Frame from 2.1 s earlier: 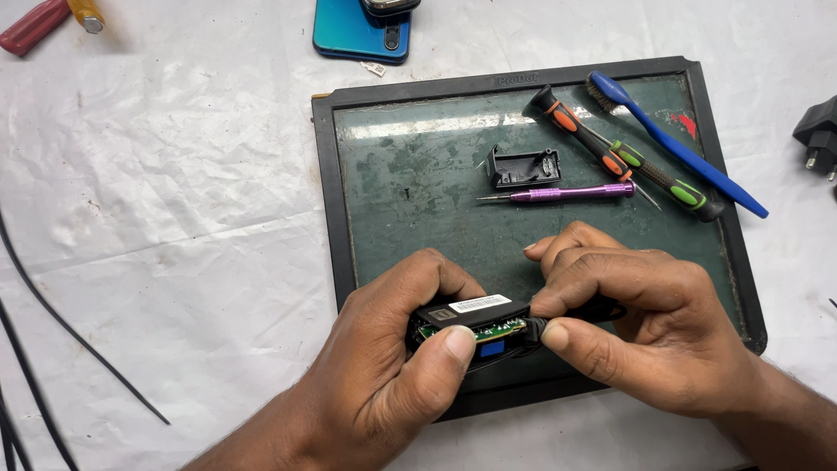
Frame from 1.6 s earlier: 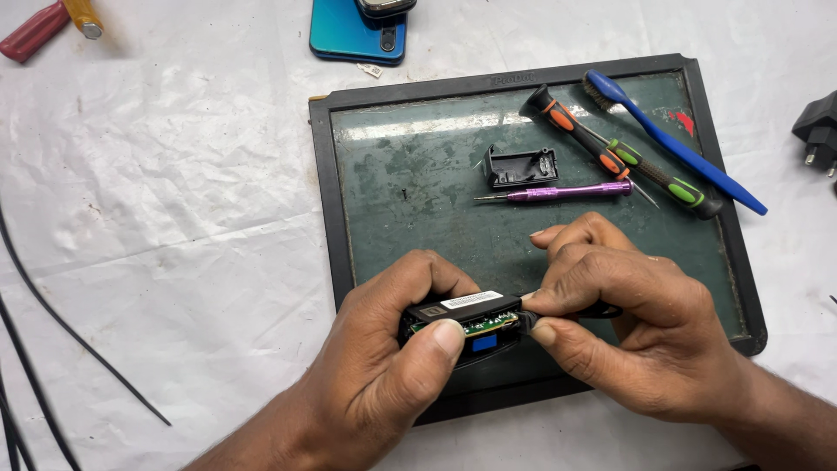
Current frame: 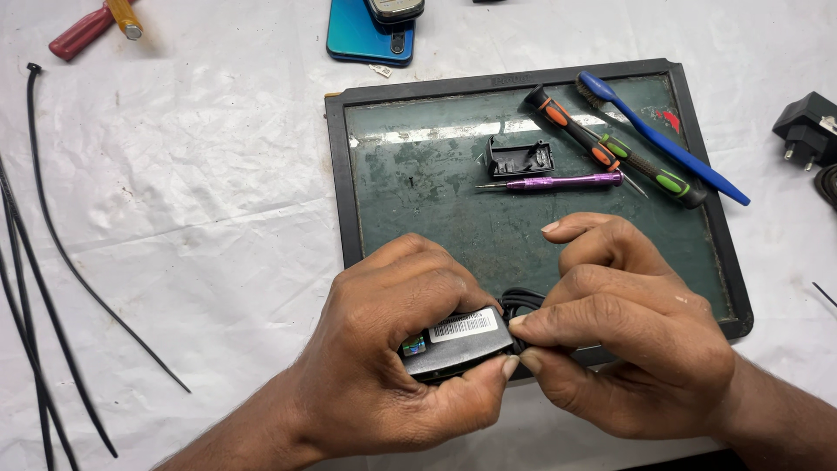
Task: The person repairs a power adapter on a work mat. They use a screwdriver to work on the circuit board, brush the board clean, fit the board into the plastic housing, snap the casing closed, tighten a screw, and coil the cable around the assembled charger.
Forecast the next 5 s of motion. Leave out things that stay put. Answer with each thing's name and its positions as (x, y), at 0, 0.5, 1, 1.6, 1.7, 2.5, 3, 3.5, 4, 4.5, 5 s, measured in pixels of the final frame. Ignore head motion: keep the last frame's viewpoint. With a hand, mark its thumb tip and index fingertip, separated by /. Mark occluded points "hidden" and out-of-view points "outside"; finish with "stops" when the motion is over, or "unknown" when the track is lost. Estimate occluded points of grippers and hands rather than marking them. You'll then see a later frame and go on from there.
black power adapter with cable: (456, 345) (453, 336) (499, 265) (518, 310) (518, 310) (484, 260) (472, 250) (476, 255) (476, 258) (481, 266) (487, 272)
black plastic adapter cover: (519, 158) (519, 158) (519, 158) (519, 158) (519, 158) (519, 158) (519, 158) (518, 156) (512, 159) (493, 187) (497, 190)
left hand: (497, 367)/(485, 338) (491, 356)/(473, 337) (487, 315)/(489, 252) (501, 347)/(525, 263) (504, 350)/(529, 266) (466, 290)/(482, 232) (446, 253)/(466, 214) (448, 258)/(470, 221) (458, 267)/(480, 214) (459, 274)/(483, 208) (461, 283)/(484, 224)
right hand: (524, 360)/(525, 324) (518, 349)/(518, 318) (572, 262)/(563, 248) (573, 287)/(526, 295) (569, 291)/(528, 298) (609, 191)/(557, 189) (553, 164)/(551, 127) (547, 154)/(547, 149) (541, 195)/(549, 183) (530, 224)/(528, 204) (541, 214)/(513, 196)

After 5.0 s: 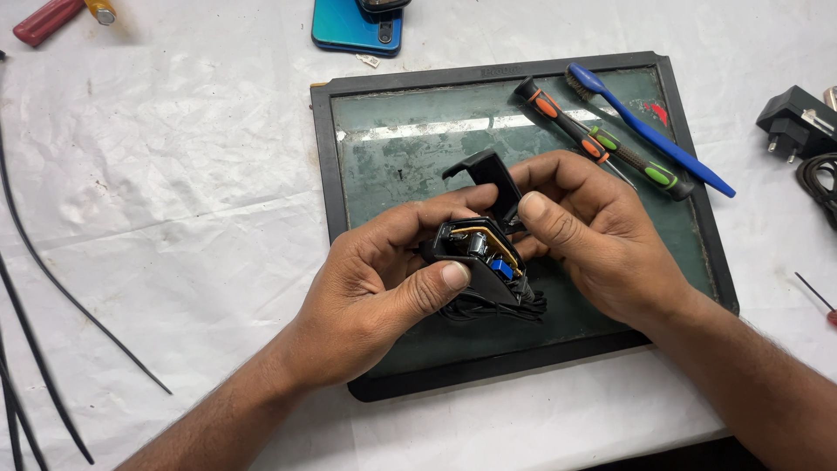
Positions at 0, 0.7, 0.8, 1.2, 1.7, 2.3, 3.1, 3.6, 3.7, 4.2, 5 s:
black power adapter with cable: (481, 262) (472, 247) (467, 241) (464, 246) (463, 258) (465, 258) (467, 241) (460, 233) (460, 233) (459, 230) (464, 241)
black plastic adapter cover: (489, 181) (523, 168) (531, 164) (523, 197) (536, 198) (531, 209) (493, 203) (474, 198) (476, 199) (475, 197) (472, 206)
left hand: (455, 273)/(477, 213) (450, 266)/(467, 221) (447, 259)/(461, 213) (443, 259)/(464, 211) (434, 263)/(458, 220) (438, 268)/(457, 223) (450, 261)/(456, 215) (439, 236)/(446, 178) (439, 234)/(446, 182) (434, 232)/(442, 174) (452, 247)/(443, 193)
right hand: (534, 203)/(505, 187) (563, 209)/(553, 171) (573, 208)/(568, 170) (570, 248)/(572, 191) (565, 274)/(567, 211) (555, 287)/(563, 223) (529, 274)/(529, 215) (537, 258)/(512, 210) (528, 269)/(507, 211) (508, 284)/(499, 214) (511, 265)/(502, 215)

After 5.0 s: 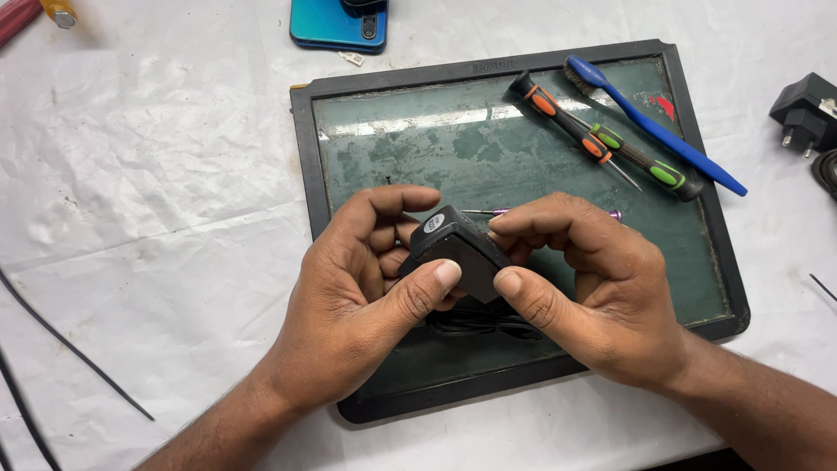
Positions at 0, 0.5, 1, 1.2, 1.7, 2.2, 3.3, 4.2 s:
black power adapter with cable: (456, 259) (462, 265) (462, 266) (460, 268) (464, 269) (460, 264) (484, 250) (433, 256)
black plastic adapter cover: (459, 234) (465, 241) (468, 240) (466, 242) (472, 244) (468, 236) (478, 222) (419, 223)
left hand: (442, 268)/(433, 206) (454, 277)/(443, 221) (452, 276)/(444, 209) (452, 279)/(443, 198) (454, 284)/(442, 202) (449, 274)/(440, 198) (440, 280)/(453, 211) (456, 330)/(433, 224)
right hand: (508, 286)/(498, 229) (516, 279)/(501, 236) (512, 286)/(495, 224) (508, 283)/(488, 234) (509, 285)/(493, 231) (505, 287)/(493, 225) (513, 280)/(509, 212) (513, 285)/(490, 219)

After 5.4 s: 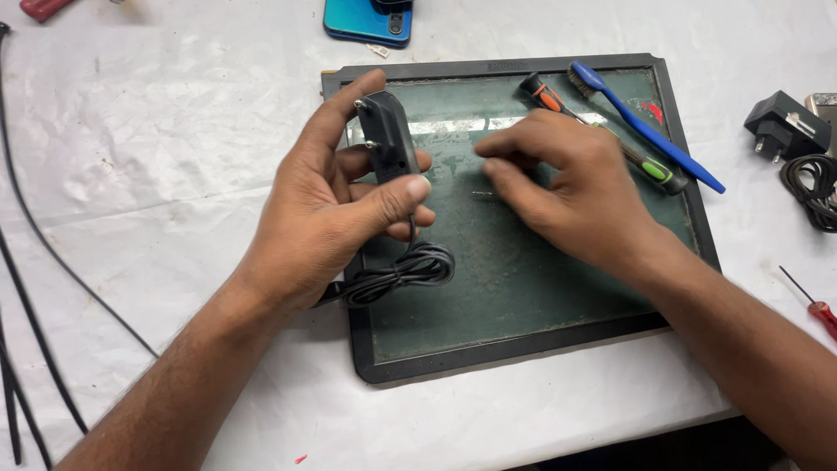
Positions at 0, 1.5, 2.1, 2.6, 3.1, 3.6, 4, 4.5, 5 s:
black power adapter with cable: (388, 137) (415, 176) (416, 182) (413, 179) (414, 182) (416, 187) (411, 180) (403, 175) (402, 176)
black plastic adapter cover: (392, 123) (390, 175) (391, 181) (387, 179) (388, 182) (390, 185) (385, 179) stops
orange and black screwdriver: (552, 102) (552, 102) (552, 102) (552, 102) (552, 102) (552, 102) (552, 102) (552, 102) (561, 119)
tiny black screw: hidden (451, 195) (443, 207) (443, 197) (442, 199) (445, 207) (431, 203) (423, 194) (421, 196)
left hand: (415, 189)/(376, 79) (437, 222)/(411, 122) (423, 233)/(409, 129) (431, 228)/(405, 130) (432, 232)/(405, 135) (433, 232)/(410, 135) (431, 228)/(405, 139) (426, 227)/(399, 150) (423, 230)/(397, 152)
right hand: (494, 166)/(485, 149) (467, 211)/(461, 200) (451, 221)/(456, 204) (458, 214)/(449, 199) (457, 217)/(448, 200) (455, 212)/(449, 200) (489, 170)/(475, 166) (577, 134)/(579, 116) (570, 135)/(585, 110)

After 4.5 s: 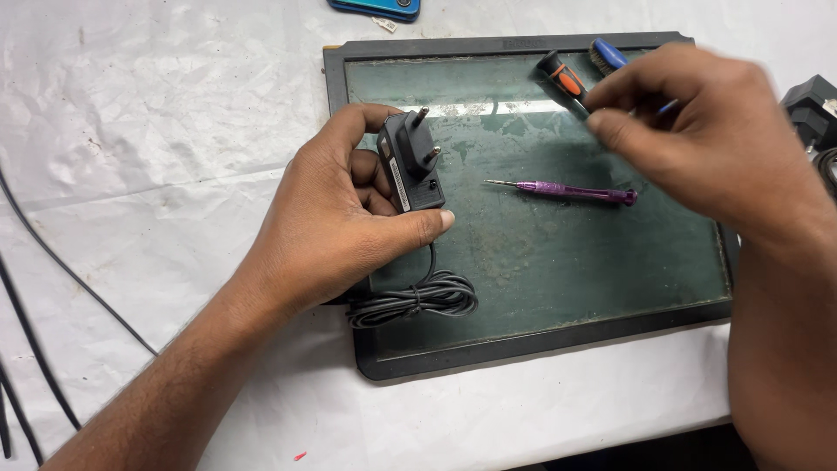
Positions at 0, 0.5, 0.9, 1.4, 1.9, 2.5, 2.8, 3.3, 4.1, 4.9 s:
black power adapter with cable: (411, 162) (410, 163) (414, 166) (418, 170) (420, 174) (411, 169) (403, 167) (379, 149) (378, 151) (373, 147)
black plastic adapter cover: (387, 164) (385, 165) (389, 167) (393, 172) (395, 174) (384, 169) (376, 168) (354, 150) (353, 152) (345, 147)
orange and black screwdriver: (578, 96) (585, 103) (609, 69) hidden hidden (551, 166) (550, 162) (524, 159) (520, 183) (514, 180)
left hand: (435, 219)/(407, 135) (431, 222)/(404, 137) (434, 226)/(409, 143) (434, 230)/(412, 150) (435, 233)/(414, 152) (415, 222)/(397, 127) (400, 221)/(392, 129) (389, 199)/(374, 113) (377, 202)/(370, 116) (385, 191)/(370, 95)
right hand: (601, 120)/(603, 100) (592, 121)/(609, 93) (616, 79)/(632, 73) (582, 171)/(632, 125) (561, 173)/(610, 121) (560, 174)/(627, 131) (546, 177)/(615, 123) (534, 174)/(547, 166) (500, 211)/(511, 186) (499, 214)/(506, 182)

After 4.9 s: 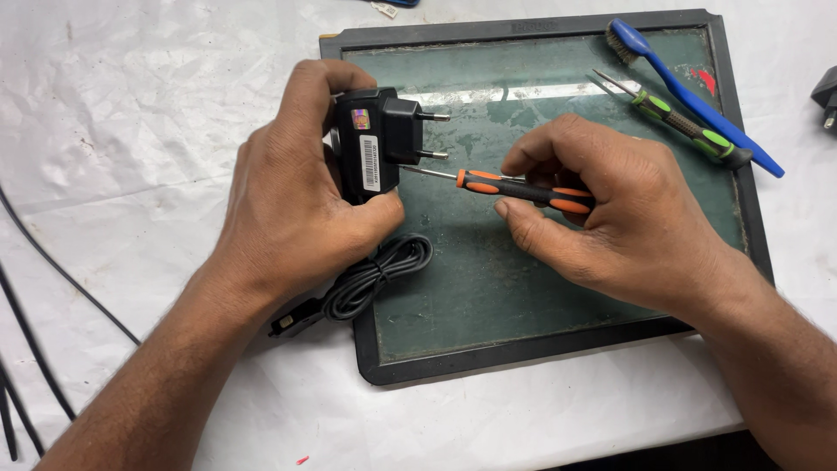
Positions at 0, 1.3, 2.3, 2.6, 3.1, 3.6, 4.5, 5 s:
orange and black screwdriver: (523, 190) (507, 205) (501, 207) (507, 212) (495, 206) (504, 210) stops
right hand: (507, 214)/(515, 179) (487, 219)/(495, 205) (485, 212)/(494, 218) (481, 228)/(493, 194) (482, 209)/(491, 216) (480, 223)/(493, 210) (480, 215)/(489, 215) (475, 224)/(489, 208)

